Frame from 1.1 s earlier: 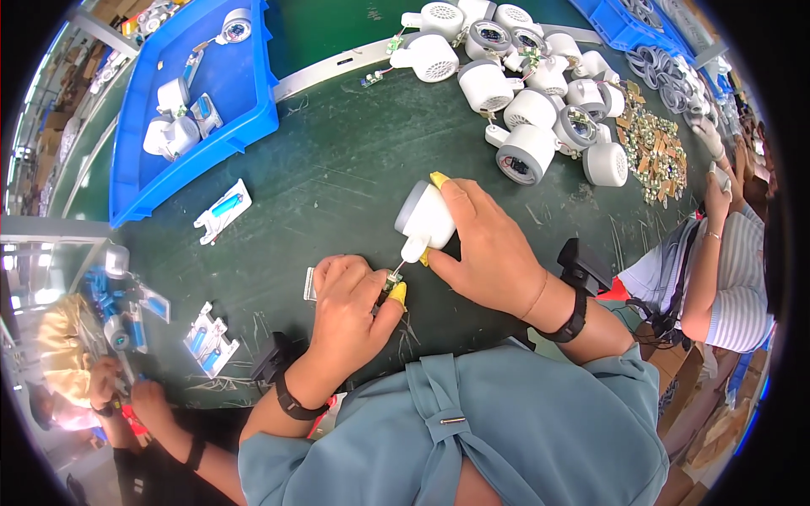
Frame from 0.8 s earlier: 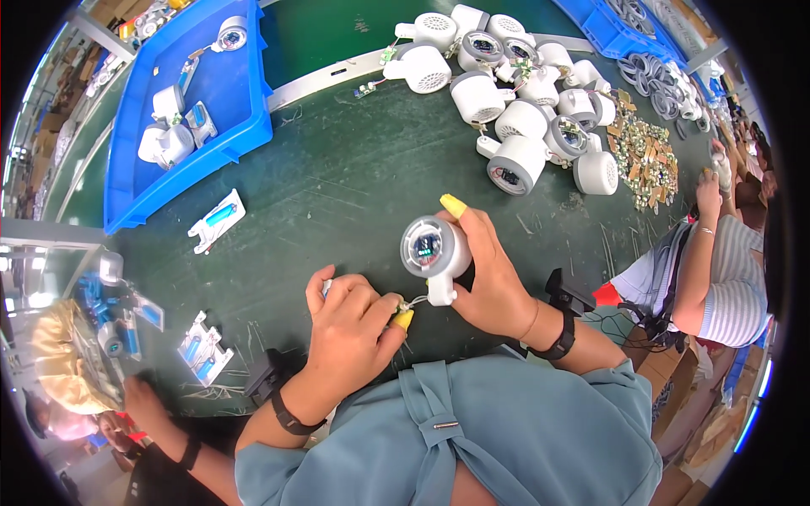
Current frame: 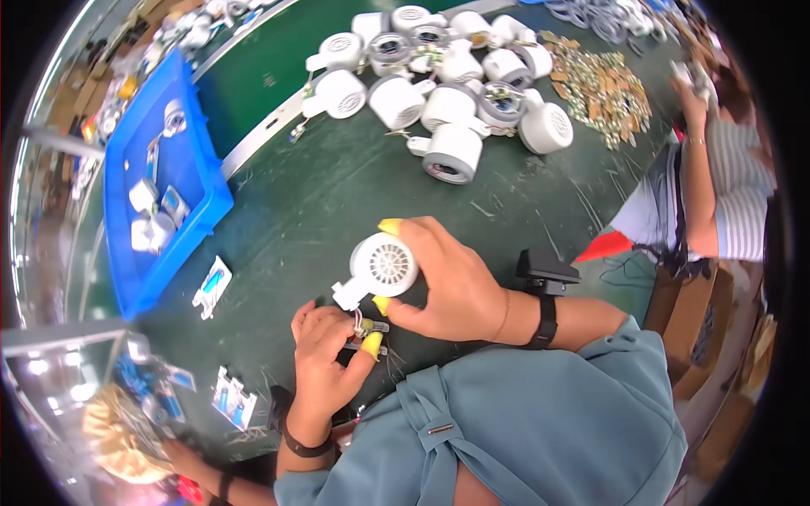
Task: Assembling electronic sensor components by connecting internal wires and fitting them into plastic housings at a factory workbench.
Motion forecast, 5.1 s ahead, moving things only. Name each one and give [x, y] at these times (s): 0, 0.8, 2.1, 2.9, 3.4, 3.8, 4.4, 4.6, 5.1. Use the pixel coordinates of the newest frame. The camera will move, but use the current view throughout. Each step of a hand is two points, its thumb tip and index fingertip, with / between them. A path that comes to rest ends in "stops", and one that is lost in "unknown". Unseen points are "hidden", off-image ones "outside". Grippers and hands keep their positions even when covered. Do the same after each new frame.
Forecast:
white fan head with grey rim: [383, 266] [179, 355] [144, 351] stops
white fan head with grey rim: [452, 153] [452, 153] hidden [415, 214] [402, 241] [404, 242] [403, 241] stops
white holder with blue battery: [357, 331] [178, 382] stops
white holder with blue battery: [213, 286] [213, 286] [242, 280] [300, 325] [371, 339] [373, 337] [319, 318] stops
left hand: [370, 343]/[363, 329] [158, 375]/[162, 371] [235, 315]/[239, 285] [292, 321]/[300, 301] [352, 330]/[358, 311] [361, 327]/[357, 303] [365, 324]/[357, 295] [366, 324]/[354, 290] [366, 324]/[350, 290]
right hand: [395, 297]/[394, 224] [392, 325]/[367, 299] [377, 160]/[396, 146] [418, 285]/[411, 296] [393, 308]/[386, 316] [398, 316]/[393, 316] [390, 315]/[387, 310] [389, 313]/[384, 305] [384, 315]/[379, 307]

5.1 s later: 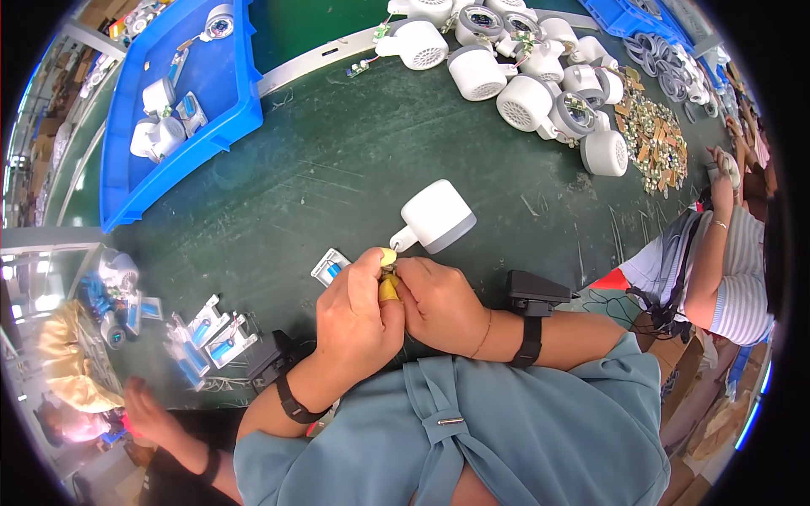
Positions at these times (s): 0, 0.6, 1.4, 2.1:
white fan head with grey rim: [438, 216] [433, 215] [421, 215] [163, 279]
white holder with blue battery: [334, 269] [325, 259] [322, 259] [135, 308]
left hand: [383, 290]/[381, 250] [378, 285]/[371, 255] [366, 278]/[365, 254] [141, 307]/[132, 290]
right hand: [401, 285]/[398, 276] [430, 295]/[420, 274] [419, 290]/[407, 278] [434, 286]/[422, 279]

